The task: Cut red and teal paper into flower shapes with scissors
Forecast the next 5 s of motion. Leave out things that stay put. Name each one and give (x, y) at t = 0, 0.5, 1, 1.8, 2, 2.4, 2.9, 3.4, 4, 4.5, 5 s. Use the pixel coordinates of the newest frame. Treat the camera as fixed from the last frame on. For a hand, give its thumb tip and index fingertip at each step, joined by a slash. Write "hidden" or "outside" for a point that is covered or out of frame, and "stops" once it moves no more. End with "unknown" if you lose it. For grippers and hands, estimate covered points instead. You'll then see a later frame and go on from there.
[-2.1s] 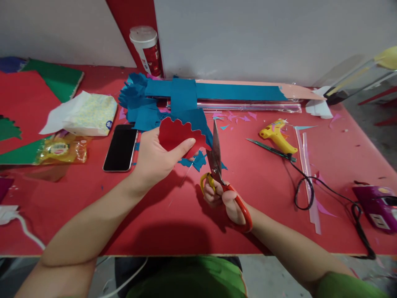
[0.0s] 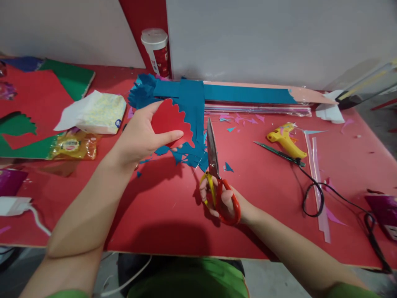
red scalloped petal template with teal paper backing: (172, 123) (165, 117) (161, 109) (167, 118) (169, 119) (171, 119) (172, 119) (172, 119) (172, 120) (168, 118) (166, 118)
left hand: (186, 133)/(180, 112) (183, 130)/(175, 113) (180, 121)/(170, 105) (182, 130)/(178, 110) (184, 131)/(180, 109) (188, 131)/(181, 108) (188, 130)/(178, 108) (189, 132)/(182, 107) (187, 130)/(178, 110) (183, 129)/(177, 107) (181, 131)/(177, 105)
right hand: (230, 192)/(202, 190) (229, 194)/(208, 205) (225, 197)/(214, 210) (225, 199)/(217, 208) (225, 198)/(218, 209) (225, 198)/(219, 209) (225, 198)/(220, 209) (226, 198)/(220, 210) (225, 198)/(221, 210) stops

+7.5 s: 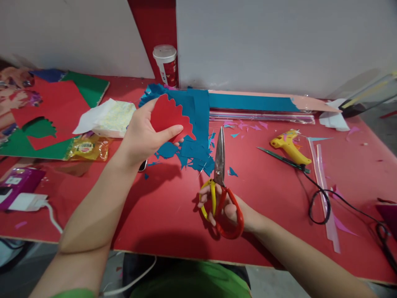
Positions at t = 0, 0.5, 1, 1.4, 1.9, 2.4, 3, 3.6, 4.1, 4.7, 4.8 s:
red and yellow handled scissors: (219, 181) (211, 182) (215, 180) (216, 180) (217, 179) (217, 178) (222, 174) (214, 168) stops
red scalloped petal template with teal paper backing: (170, 118) (180, 128) (188, 134) (191, 137) (192, 138) (196, 143) (200, 146) (195, 141) (198, 143) stops
left hand: (185, 126)/(179, 111) (193, 133)/(188, 117) (201, 142)/(194, 118) (203, 145)/(195, 122) (206, 147)/(196, 123) (208, 151)/(200, 128) (208, 150)/(201, 122) (203, 145)/(194, 121) (204, 147)/(196, 125) (208, 146)/(200, 136) (209, 147)/(203, 141)
right hand: (232, 210)/(201, 194) (243, 224)/(198, 199) (247, 220)/(199, 196) (247, 217)/(200, 194) (247, 215)/(201, 193) (250, 206)/(202, 189) (253, 190)/(205, 192) (238, 178)/(201, 185) (238, 181)/(202, 186) stops

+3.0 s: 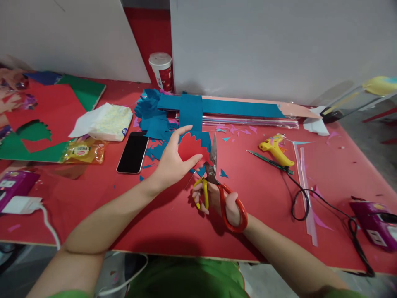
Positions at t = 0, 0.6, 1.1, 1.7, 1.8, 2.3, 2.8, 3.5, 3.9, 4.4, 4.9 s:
red and yellow handled scissors: (212, 175) (205, 170) (207, 170) (208, 171) (207, 170) (209, 171) (208, 172) (208, 172) (208, 173) (206, 173) (204, 175)
red scalloped petal template with teal paper backing: (192, 150) (188, 145) (190, 146) (191, 149) (191, 149) (191, 149) (191, 147) (190, 146) (189, 145) (185, 144) (181, 143)
left hand: (199, 153)/(192, 128) (195, 148)/(187, 127) (196, 150)/(188, 130) (200, 150)/(192, 140) (201, 150)/(195, 145) (200, 150)/(195, 143) (199, 149)/(194, 140) (200, 150)/(195, 142) (199, 149)/(192, 135) (195, 148)/(187, 130) (191, 149)/(186, 127)
right hand: (238, 190)/(196, 192) (225, 179)/(193, 186) (225, 182)/(194, 187) (225, 184)/(195, 187) (226, 184)/(195, 187) (226, 185)/(197, 189) (225, 187)/(196, 190) (224, 188)/(197, 191) (221, 188)/(199, 192) (214, 186)/(200, 195) (210, 187)/(200, 201)

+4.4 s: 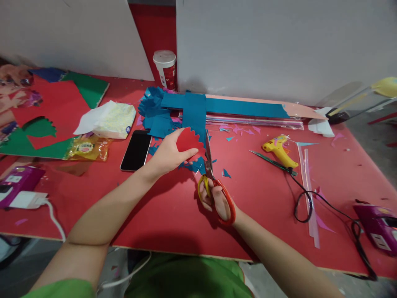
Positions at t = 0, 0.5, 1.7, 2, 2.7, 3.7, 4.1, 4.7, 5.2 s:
red and yellow handled scissors: (210, 173) (207, 175) (200, 177) (201, 176) (208, 174) (229, 168) (237, 168) (243, 169) (242, 169)
red scalloped petal template with teal paper backing: (189, 143) (184, 143) (175, 140) (178, 143) (185, 151) (202, 177) (207, 178) (212, 171) (210, 171)
left hand: (199, 148)/(191, 129) (195, 149)/(189, 127) (183, 148)/(188, 123) (185, 153)/(191, 123) (191, 162)/(199, 129) (204, 187)/(218, 155) (209, 186)/(218, 165) (212, 170)/(203, 175) (207, 177)/(216, 172)
right hand: (218, 186)/(202, 194) (213, 187)/(203, 200) (214, 196)/(188, 192) (218, 194)/(190, 191) (219, 184)/(198, 193) (212, 178)/(211, 180) (209, 177)/(211, 176) (215, 172)/(216, 177) (214, 173)/(219, 176)

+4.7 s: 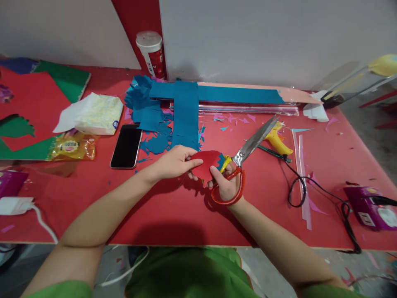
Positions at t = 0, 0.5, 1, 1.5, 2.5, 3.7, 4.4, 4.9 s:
red and yellow handled scissors: (238, 160) (236, 160) (225, 159) (201, 170) (202, 175) stops
red scalloped petal template with teal paper backing: (205, 163) (204, 164) (196, 148) (167, 115) stops
left hand: (206, 162)/(197, 168) (201, 170)/(210, 164) (196, 158)/(203, 154) (169, 129)/(176, 115) (167, 132)/(178, 118) stops
right hand: (209, 165)/(210, 169) (208, 165)/(213, 168) (206, 172)/(205, 172) (210, 190)/(189, 182) (206, 191)/(208, 201) (198, 188)/(210, 199) (203, 190)/(210, 199) (204, 190)/(208, 202)

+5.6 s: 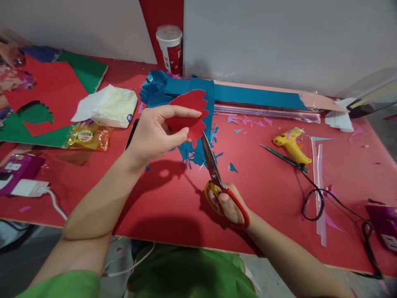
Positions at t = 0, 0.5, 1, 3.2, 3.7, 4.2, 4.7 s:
red and yellow handled scissors: (216, 178) (216, 178) (212, 178) hidden (212, 176) (213, 171) (216, 169)
red scalloped petal template with teal paper backing: (187, 112) (188, 113) (189, 113) (187, 113) (184, 109) (184, 109) (197, 123)
left hand: (186, 131)/(199, 115) (188, 130)/(199, 115) (186, 130)/(200, 116) (185, 130)/(197, 115) (185, 124)/(194, 108) (186, 122)/(193, 106) (197, 137)/(206, 124)

